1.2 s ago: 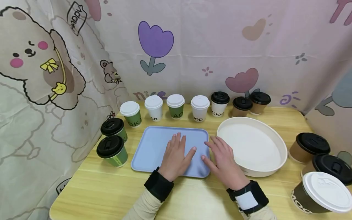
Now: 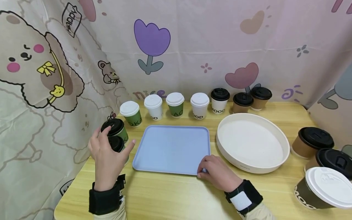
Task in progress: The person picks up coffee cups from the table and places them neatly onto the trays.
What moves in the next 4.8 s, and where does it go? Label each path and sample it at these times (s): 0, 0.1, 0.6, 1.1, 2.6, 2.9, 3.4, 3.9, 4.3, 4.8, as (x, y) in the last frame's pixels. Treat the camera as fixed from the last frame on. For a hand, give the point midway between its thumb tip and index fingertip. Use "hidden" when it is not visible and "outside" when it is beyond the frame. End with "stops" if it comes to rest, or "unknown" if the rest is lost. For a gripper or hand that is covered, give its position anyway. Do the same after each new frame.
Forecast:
green paper cup with black lid: (117, 147) (117, 147) (116, 148) (119, 149) (149, 128) (151, 126) stops
left hand: (117, 136) (115, 137) (111, 143) (111, 145) (144, 124) (146, 122) stops

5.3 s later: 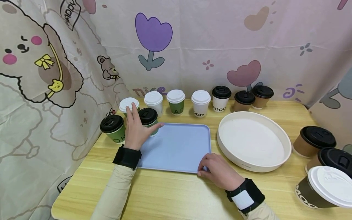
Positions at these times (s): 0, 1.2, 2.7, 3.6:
green lettered cup with black lid: (113, 128) (117, 127) (110, 113) (153, 119)
left hand: (143, 113) (110, 121) (103, 112) (147, 119)

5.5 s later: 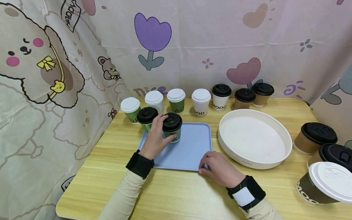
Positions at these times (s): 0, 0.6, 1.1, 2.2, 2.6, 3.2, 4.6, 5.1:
green lettered cup with black lid: (172, 127) (172, 126) (172, 126) (173, 122) (173, 122) stops
green paper cup with white lid: (131, 109) (131, 109) (131, 109) (131, 109) (131, 109) (131, 109) (133, 108) (118, 101)
left hand: (167, 126) (167, 126) (166, 126) (171, 125) (172, 125) (152, 113) (126, 106) (110, 98)

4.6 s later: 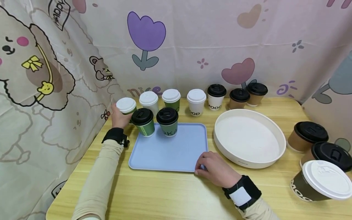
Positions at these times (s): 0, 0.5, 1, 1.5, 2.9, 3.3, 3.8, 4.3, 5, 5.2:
green paper cup with white lid: (127, 109) (111, 102) (139, 99) (184, 120) (195, 124) (195, 124) (194, 124) (194, 123) stops
left hand: (119, 108) (102, 99) (133, 96) (178, 118) (191, 123) (191, 123) (190, 124) (188, 124) (188, 121) (188, 120)

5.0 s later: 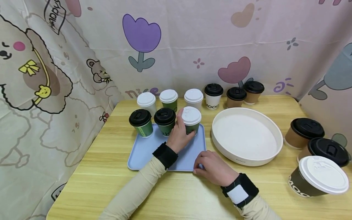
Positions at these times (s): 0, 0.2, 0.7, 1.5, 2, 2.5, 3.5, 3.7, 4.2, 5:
white paper cup with white lid: (147, 103) (147, 103) (147, 103) (147, 103) (147, 103) (147, 103) (148, 101) (147, 100) (139, 103) (107, 105)
left hand: (185, 121) (185, 120) (187, 122) (162, 107) (115, 102) (129, 105) (144, 102) (143, 102) (130, 105) (99, 105)

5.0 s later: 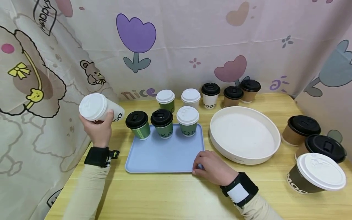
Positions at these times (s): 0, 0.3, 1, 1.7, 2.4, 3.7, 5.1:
white paper cup with white lid: (101, 109) (112, 118) (134, 135) (139, 140) (138, 145) (140, 150) (140, 150)
left hand: (94, 107) (104, 115) (126, 133) (133, 140) (132, 144) (117, 119) (165, 95)

